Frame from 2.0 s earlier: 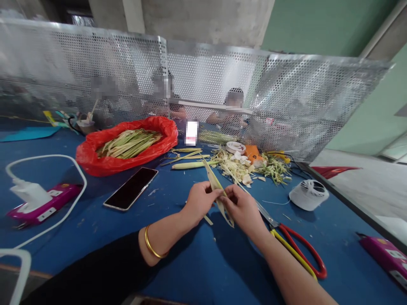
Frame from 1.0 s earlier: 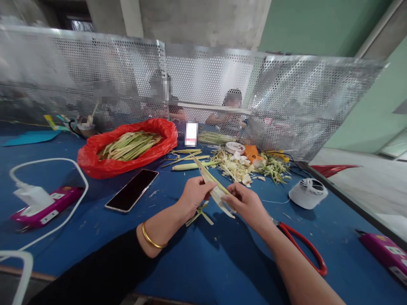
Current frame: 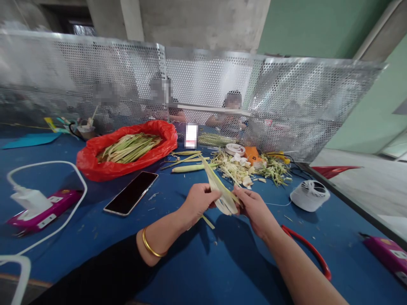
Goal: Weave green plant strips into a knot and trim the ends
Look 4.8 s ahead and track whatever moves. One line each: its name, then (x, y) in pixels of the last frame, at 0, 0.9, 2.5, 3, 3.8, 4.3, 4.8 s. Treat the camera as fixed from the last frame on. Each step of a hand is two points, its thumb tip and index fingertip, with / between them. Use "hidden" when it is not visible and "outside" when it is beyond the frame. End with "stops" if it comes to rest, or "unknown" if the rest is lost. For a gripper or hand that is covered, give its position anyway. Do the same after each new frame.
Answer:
yellow-green corn husk: (220, 189) (222, 180) hidden hidden hidden hidden hidden
long pale husk strip: hidden hidden (125, 132) (156, 148) (217, 181) (216, 186) (226, 196)
left hand: (222, 194)/(223, 198) (223, 194)/(218, 199) (132, 121)/(133, 122) unknown
right hand: (230, 187)/(233, 200) (233, 190)/(239, 201) (223, 193)/(223, 204) (224, 194)/(224, 202) (229, 190)/(222, 196) (233, 190)/(234, 198) (241, 195)/(237, 198)

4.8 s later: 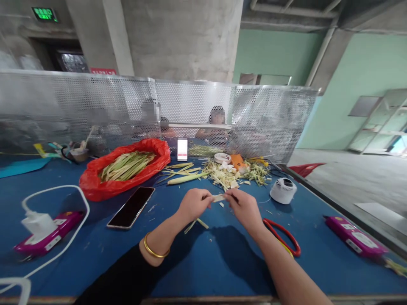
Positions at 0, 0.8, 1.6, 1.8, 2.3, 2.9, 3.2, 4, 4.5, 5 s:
long pale husk strip: (216, 198) (192, 193) (212, 175) (213, 176) (196, 192) (195, 209) (206, 205) (190, 203) (209, 229) (205, 229)
scissors with red and yellow handles: (273, 230) (267, 227) (235, 188) (235, 187) (232, 205) stops
left hand: (214, 198)/(213, 207) (209, 177)/(210, 182) (221, 174)/(220, 179) (222, 174)/(221, 178) (206, 162)/(207, 165) (202, 175)/(200, 182) (202, 178)/(199, 186) (192, 171)/(190, 182) (219, 189)/(215, 197) (214, 188)/(215, 197)
right hand: (228, 196)/(226, 200) (272, 231)/(262, 212) (226, 190)/(229, 191) (228, 188)/(228, 190) (235, 209)/(232, 202) (191, 196)/(195, 204) (201, 197)/(203, 205) (236, 177)/(239, 183) (214, 187)/(214, 190) (216, 188)/(211, 189)

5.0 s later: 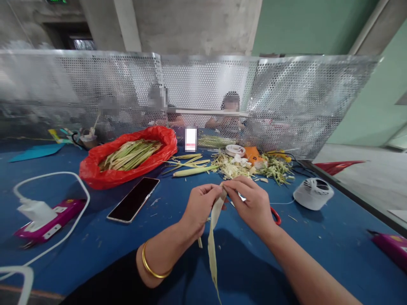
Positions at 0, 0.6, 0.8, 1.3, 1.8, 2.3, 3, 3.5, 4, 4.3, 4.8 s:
long pale husk strip: (212, 237) (226, 237) (222, 237) (218, 232) (219, 232) (215, 238) (223, 230) (216, 226) (218, 227) (224, 230) (220, 230)
right hand: (229, 187)/(222, 187) (227, 195)/(218, 184) (231, 188)/(218, 182) (229, 186)/(226, 189) (230, 187)/(227, 190) (229, 193)/(222, 193) (231, 188)/(223, 189) (227, 189)/(227, 194) (230, 189)/(228, 195) (229, 190)/(227, 196) (230, 190)/(226, 192)

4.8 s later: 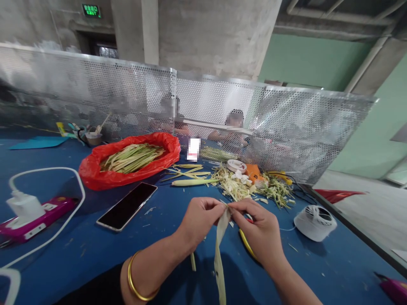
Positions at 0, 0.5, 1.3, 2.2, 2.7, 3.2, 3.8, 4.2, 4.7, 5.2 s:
long pale husk strip: (218, 252) (230, 252) (222, 243) (221, 259) (247, 251) (237, 250) (220, 251) (231, 204) (210, 207) (215, 190)
left hand: (228, 206)/(231, 216) (227, 204)/(227, 214) (226, 205)/(230, 213) (233, 206)/(230, 215) (229, 208)/(226, 216) (230, 207)/(230, 214) (227, 213)/(227, 220) (232, 213)/(221, 229) (232, 208)/(229, 206) (227, 206)/(225, 208)
right hand: (232, 208)/(228, 210) (233, 216)/(223, 213) (232, 208)/(229, 211) (234, 209)/(228, 212) (230, 217)/(223, 218) (232, 208)/(230, 215) (229, 216)/(227, 219) (241, 201)/(242, 203) (235, 205)/(236, 206) (226, 210)/(229, 211)

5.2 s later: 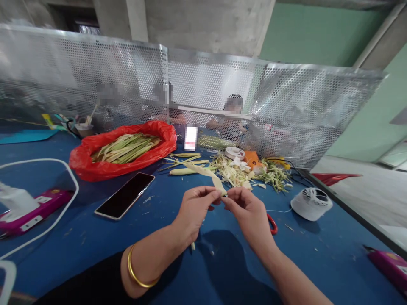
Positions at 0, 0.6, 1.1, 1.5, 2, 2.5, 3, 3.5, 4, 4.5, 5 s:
long pale husk strip: (212, 176) (215, 180) (217, 174) (215, 176) (217, 179) (215, 178) (220, 180) (218, 180) (214, 182) (221, 179) (223, 187)
left hand: (224, 191)/(223, 194) (227, 194)/(225, 198) (225, 193)/(221, 194) (225, 194)/(222, 195) (226, 195)/(224, 195) (225, 194)/(222, 194) (226, 194)/(224, 196) (228, 196)/(226, 198) (223, 196)/(224, 198) (225, 196)/(226, 199) (229, 199)/(227, 199)

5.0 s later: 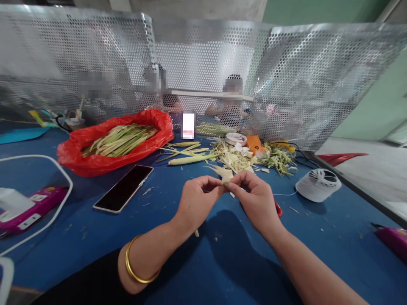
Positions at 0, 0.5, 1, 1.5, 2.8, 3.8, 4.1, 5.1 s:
long pale husk strip: (223, 174) (227, 177) (220, 167) (220, 167) (226, 186) (215, 174) (224, 173) (222, 171)
left hand: (230, 186)/(228, 186) (224, 188)/(225, 190) (222, 186)/(221, 182) (224, 180)/(221, 183) (228, 186)/(225, 184) (225, 183)/(221, 182) stops
right hand: (227, 182)/(231, 185) (225, 183)/(231, 193) (223, 187)/(229, 185) (224, 185)/(223, 186) (225, 185)/(227, 180) (228, 184)/(224, 186) (228, 184)/(226, 187) (226, 184)/(233, 186)

